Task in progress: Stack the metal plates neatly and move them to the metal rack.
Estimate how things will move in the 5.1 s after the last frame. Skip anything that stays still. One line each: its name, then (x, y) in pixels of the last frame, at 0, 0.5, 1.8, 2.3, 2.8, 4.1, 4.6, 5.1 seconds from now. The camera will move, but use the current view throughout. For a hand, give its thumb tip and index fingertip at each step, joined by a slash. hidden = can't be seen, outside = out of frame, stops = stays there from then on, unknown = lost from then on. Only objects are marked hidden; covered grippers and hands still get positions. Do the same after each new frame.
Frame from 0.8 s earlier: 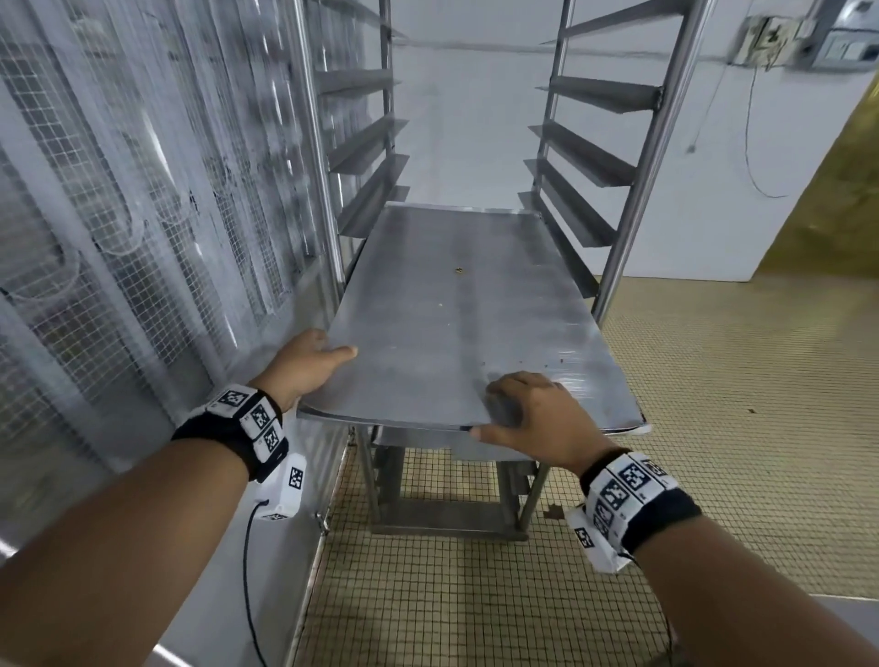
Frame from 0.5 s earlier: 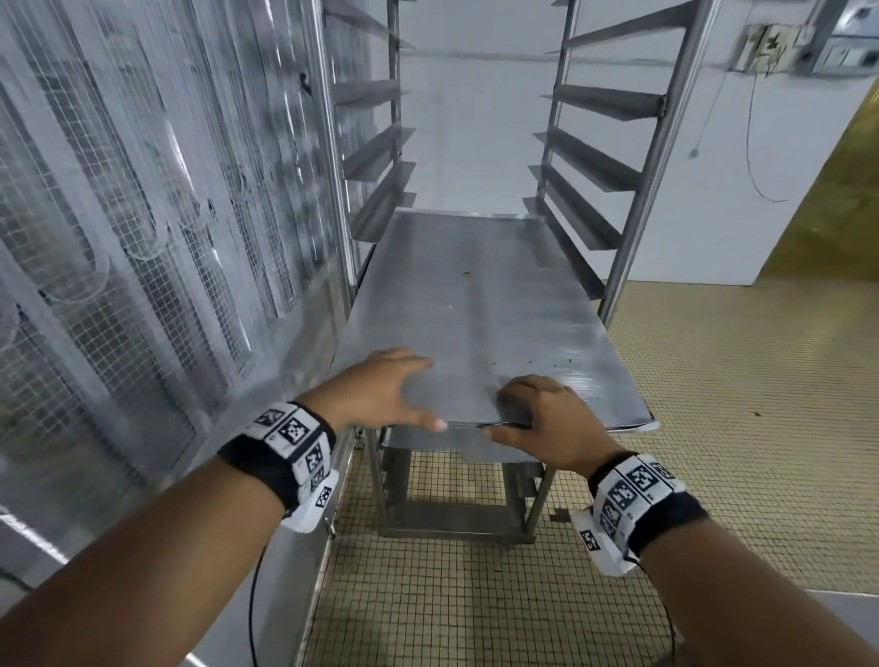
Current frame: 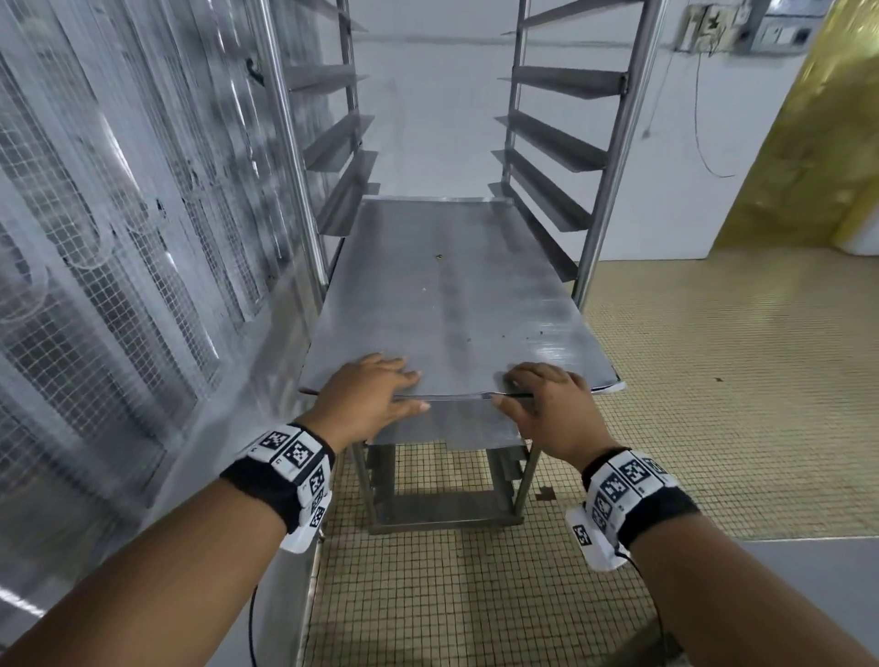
flat metal tray: (446, 289) (446, 257) (444, 211) (440, 204) (441, 198) (450, 171) (440, 159) (415, 146)
tall steel tray rack: (439, 254) (439, 254) (439, 254) (439, 254) (447, 174) (444, 165) (434, 162) (423, 153)
left hand: (428, 405)/(421, 369) (435, 344)/(421, 332) (429, 272)/(417, 273) (406, 231)/(394, 240) (295, 94)/(284, 110) (331, 99)/(315, 113) (331, 93)/(314, 107) (317, 89)/(306, 103)
right hand: (495, 397)/(505, 378) (488, 347)/(494, 334) (471, 277)/(476, 275) (500, 237)/(508, 243) (625, 93)/(644, 102) (594, 114)/(598, 139) (563, 109)/(568, 131) (527, 105)/(532, 124)

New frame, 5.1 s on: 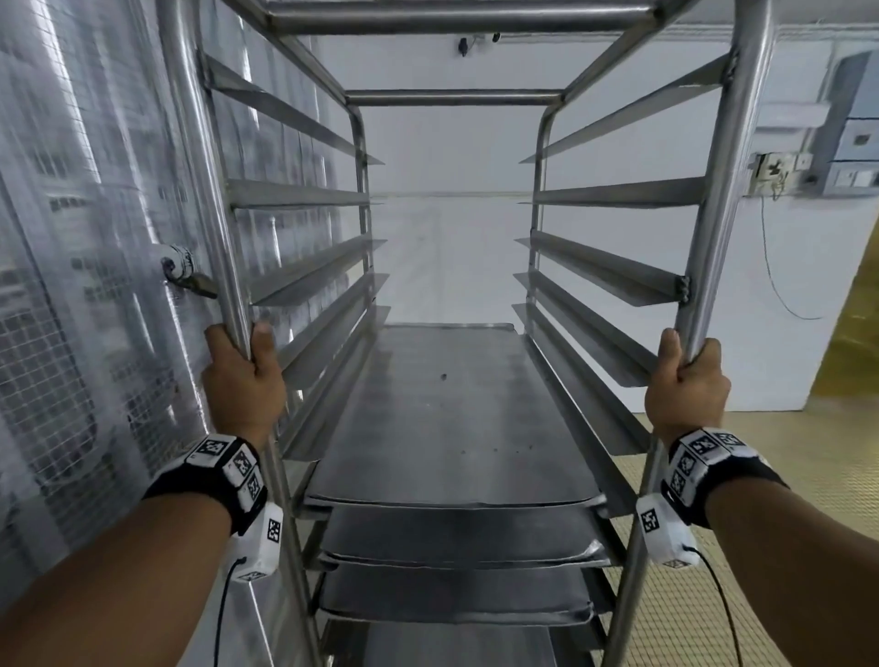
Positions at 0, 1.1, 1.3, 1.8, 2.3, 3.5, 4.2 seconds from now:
flat metal tray: (449, 407) (451, 317) (449, 306) (442, 286) (447, 276) (456, 264) (454, 263)
tall steel tray rack: (456, 337) (455, 267) (453, 261) (444, 248) (449, 243) (459, 237) (457, 237)
left hand: (256, 323)/(239, 340) (340, 266)/(327, 276) (351, 261)/(339, 270) (370, 251)/(360, 258) (382, 245)/(373, 250) (400, 238)/(391, 245) (402, 237)/(393, 244)
right hand: (676, 336)/(684, 365) (568, 275)/(578, 285) (559, 269)/(568, 280) (538, 257)/(547, 269) (530, 250)/(537, 261) (524, 242)/(530, 251) (521, 240)/(527, 248)

